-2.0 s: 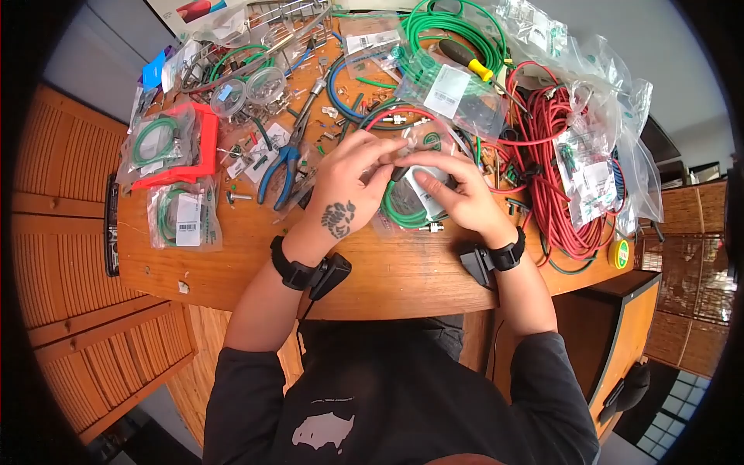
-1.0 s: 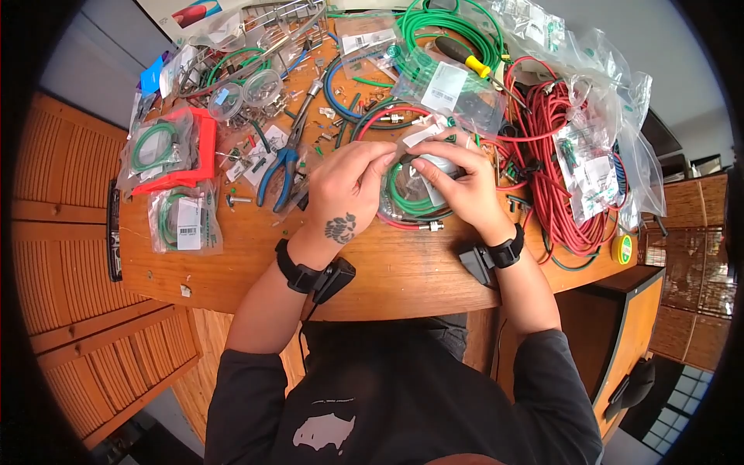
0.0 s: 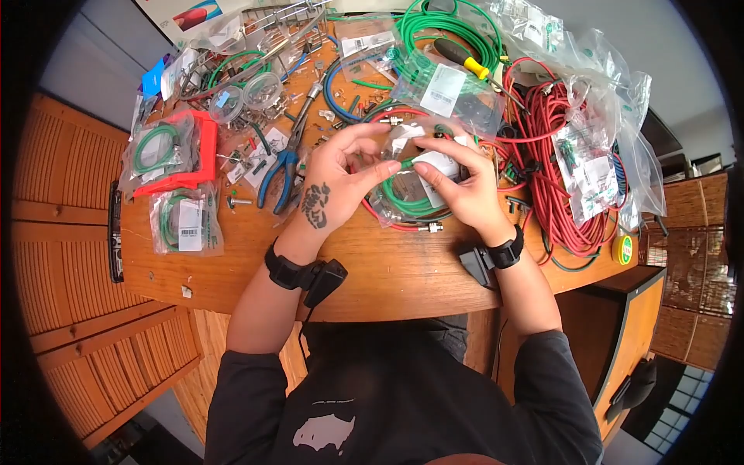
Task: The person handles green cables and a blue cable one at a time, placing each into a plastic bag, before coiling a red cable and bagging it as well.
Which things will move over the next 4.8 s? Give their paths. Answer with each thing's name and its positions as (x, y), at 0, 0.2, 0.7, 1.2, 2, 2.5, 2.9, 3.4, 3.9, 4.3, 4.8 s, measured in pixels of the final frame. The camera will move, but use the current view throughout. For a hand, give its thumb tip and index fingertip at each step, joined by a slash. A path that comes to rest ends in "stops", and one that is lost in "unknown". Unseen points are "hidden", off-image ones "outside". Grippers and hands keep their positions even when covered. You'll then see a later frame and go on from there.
coiled short green cable: (414, 187) (412, 186) (418, 181) (327, 145) (181, 223) stops
clear plastic bag with barcode label: (418, 174) (417, 173) (420, 169) (343, 128) (194, 223) (188, 225) stops
short red cable with metal connectors: (403, 110) (403, 110) (403, 110) (403, 110) (403, 110) (415, 173) (386, 151) (331, 121) (401, 157) (378, 123) (446, 103)
left hand: (390, 168)/(384, 130) (395, 162)/(387, 129) (407, 178)/(396, 125) (313, 150)/(301, 112) (197, 222)/(192, 208) (366, 155)/(349, 135) (325, 116)/(320, 99) (269, 111)/(260, 96) (336, 154)/(331, 127) (313, 121)/(314, 113) (406, 179)/(411, 150)
right hand: (420, 169)/(418, 143) (416, 175)/(414, 141) (421, 166)/(428, 117) (454, 148)/(466, 92) (494, 127)/(501, 95) (469, 144)/(473, 129) (473, 144)/(472, 126) (466, 131)/(472, 108) (414, 165)/(405, 161) (436, 150)/(410, 162) (440, 153)/(419, 157)

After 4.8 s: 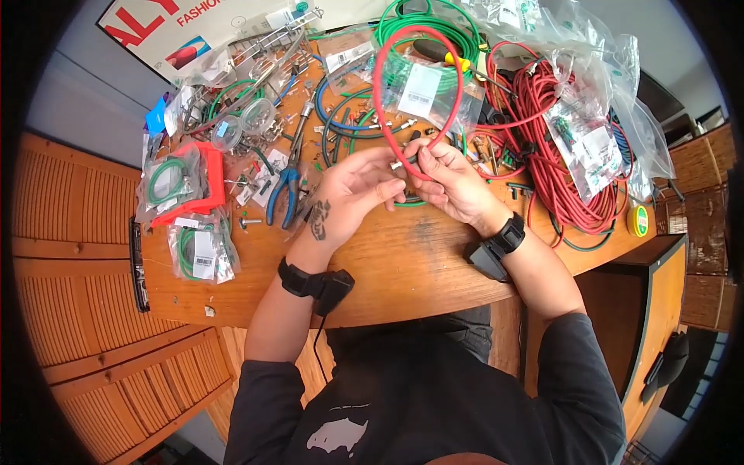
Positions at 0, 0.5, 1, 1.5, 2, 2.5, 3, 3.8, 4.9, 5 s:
short red cable with metal connectors: (418, 100) (375, 126) (378, 146) (387, 174) (409, 205) (395, 177) (400, 217) (413, 198) (321, 130) (307, 127)
clear plastic bag with white label: (424, 93) (424, 93) (424, 93) (424, 93) (424, 93) (424, 93) (424, 93) (424, 93) (421, 82) (424, 75)
left hand: (396, 179)/(398, 151) (312, 137)/(328, 132) (331, 139)/(352, 133) (340, 144)/(346, 137) (395, 185)/(396, 176) (392, 175)/(392, 161) (380, 159)/(391, 152) (392, 174)/(400, 175) (303, 135)/(314, 134) (293, 135)/(303, 132)
right hand: (425, 149)/(406, 156) (412, 158)/(405, 144) (431, 143)/(417, 125) (430, 138)/(416, 119) (422, 180)/(404, 170) (413, 159)/(410, 148) (404, 183)/(392, 179) (410, 168)/(409, 157) (468, 111)/(462, 100) (483, 103)/(478, 96)

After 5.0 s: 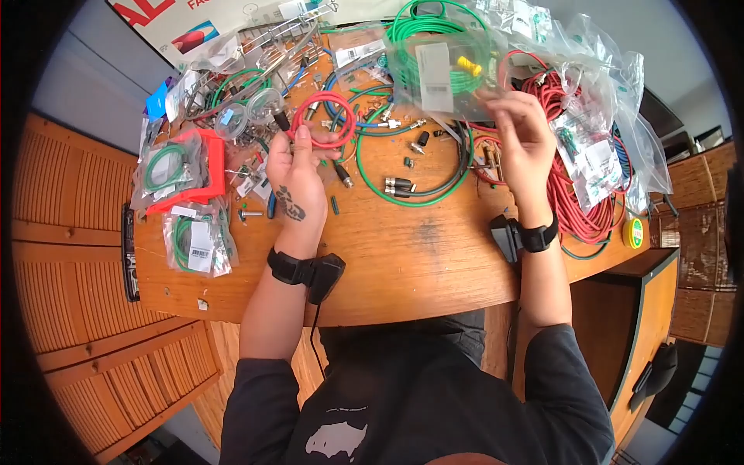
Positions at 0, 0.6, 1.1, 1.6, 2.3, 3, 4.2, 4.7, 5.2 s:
short red cable with metal connectors: (322, 120) (310, 120) (357, 149) (381, 161) (380, 156) (392, 160) (411, 165) (421, 167) (424, 174)
clear plastic bag with white label: (441, 77) (433, 191) (427, 187) (431, 168) (444, 164) (434, 162) (417, 171) (424, 165) (424, 160)
left hand: (303, 126)/(313, 125) (290, 126)/(301, 123) (344, 141)/(348, 146) (365, 148)/(372, 152) (354, 143)/(366, 145) (376, 154)/(382, 151) (385, 160)/(376, 142) (389, 160)/(383, 140) (388, 167)/(385, 144)
right hand: (497, 109)/(493, 103) (458, 145)/(450, 139) (425, 188)/(422, 150) (431, 182)/(414, 113) (444, 138)/(468, 81) (434, 142)/(449, 91) (411, 172)/(413, 121) (414, 166)/(434, 106) (415, 169)/(431, 106)

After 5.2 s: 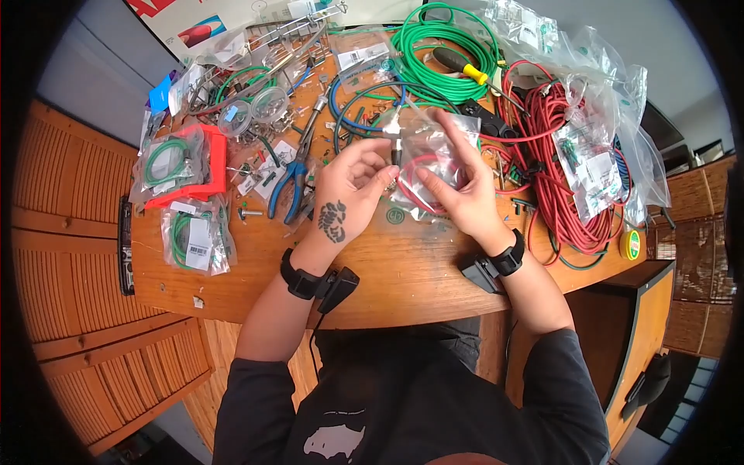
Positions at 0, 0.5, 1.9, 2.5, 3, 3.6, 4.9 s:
short red cable with metal connectors: (428, 180) (426, 182) (435, 171) (443, 170) (438, 169) (257, 156) (182, 233)
clear plastic bag with white label: (428, 166) (423, 167) (431, 159) (442, 161) (435, 161) (268, 171) (195, 235)
short dark gray cable with metal connectors: (402, 137) (402, 137) (402, 137) (402, 137) (402, 137) (402, 137) (403, 117)
left hand: (392, 172)/(390, 148) (392, 167)/(392, 145) (374, 173)/(388, 155) (402, 188)/(403, 175) (409, 176)/(397, 141) (211, 163)/(210, 138) (325, 124)/(319, 109)
right hand: (420, 175)/(439, 113) (411, 185)/(419, 125) (440, 153)/(449, 116) (448, 149)/(451, 117) (452, 147)/(448, 118) (444, 164)/(427, 124) (489, 131)/(484, 113)

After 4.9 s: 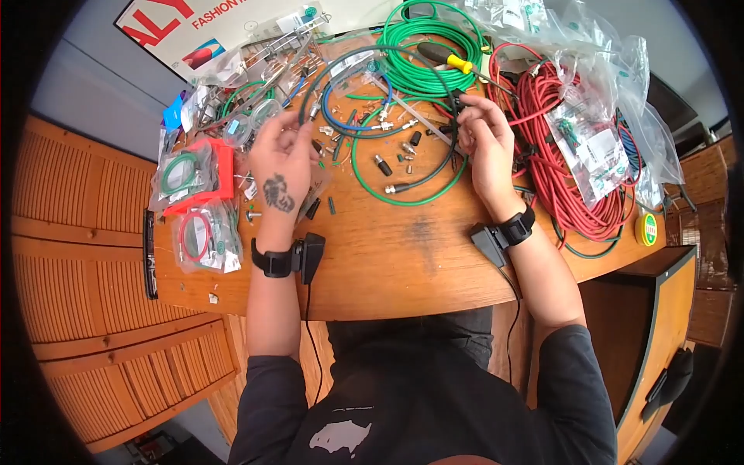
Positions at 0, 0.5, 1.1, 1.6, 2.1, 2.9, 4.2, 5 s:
short dark gray cable with metal connectors: (381, 114) (371, 112) (388, 122) (407, 135) (394, 114) (456, 135) (409, 205) (413, 208)
left hand: (308, 129)/(302, 115) (281, 136)/(282, 129) (339, 143)/(344, 139) (383, 167)/(393, 149) (329, 141)/(342, 142) (331, 142)/(345, 143) (377, 185)/(395, 173) (406, 192)/(403, 172)
right hand: (469, 118)/(462, 100) (437, 127)/(421, 146) (407, 154)/(395, 134) (420, 141)/(411, 150) (411, 152)/(402, 143) (429, 147)/(424, 129) (402, 162)/(405, 184) (406, 159)/(413, 179)

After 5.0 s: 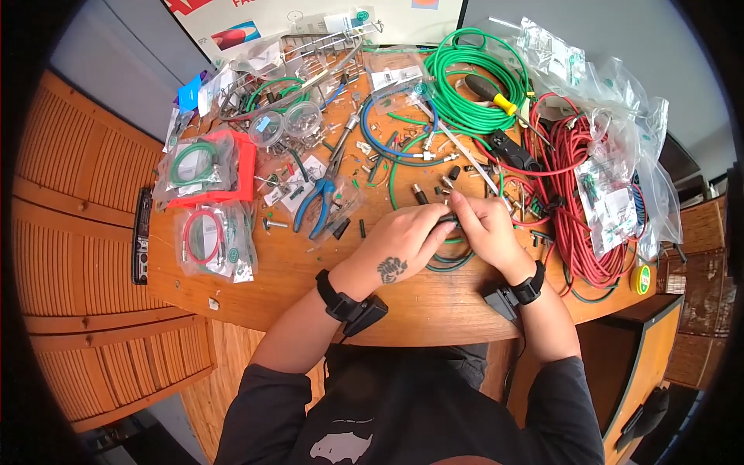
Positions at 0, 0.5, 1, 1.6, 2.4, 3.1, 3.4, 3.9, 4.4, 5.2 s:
short dark gray cable with metal connectors: (448, 244) (449, 240) (420, 197) (416, 194) (417, 193) (415, 190) (403, 178) (408, 179) (409, 192) (411, 193)
clear plastic bag with label and green print: (338, 23) (338, 23) (338, 23) (326, 23) (392, 17) (482, 163) (480, 161) (457, 182) (463, 182) (462, 191)
left hand: (448, 230)/(448, 209) (446, 224)/(450, 200) (405, 182)/(405, 172) (404, 182)/(403, 168) (406, 182)/(403, 169) (399, 177)/(396, 164) (386, 168)/(380, 155) (375, 164)/(381, 151) (383, 167)/(390, 160) (394, 170)/(397, 153)
right hand: (454, 197)/(452, 216) (454, 193)/(459, 210) (458, 146)/(457, 144) (343, 14)/(320, 4) (384, 4)/outside (483, 170)/(485, 154) (471, 167)/(472, 155) (474, 181)/(462, 172) (472, 182)/(457, 172) (458, 196)/(451, 172)

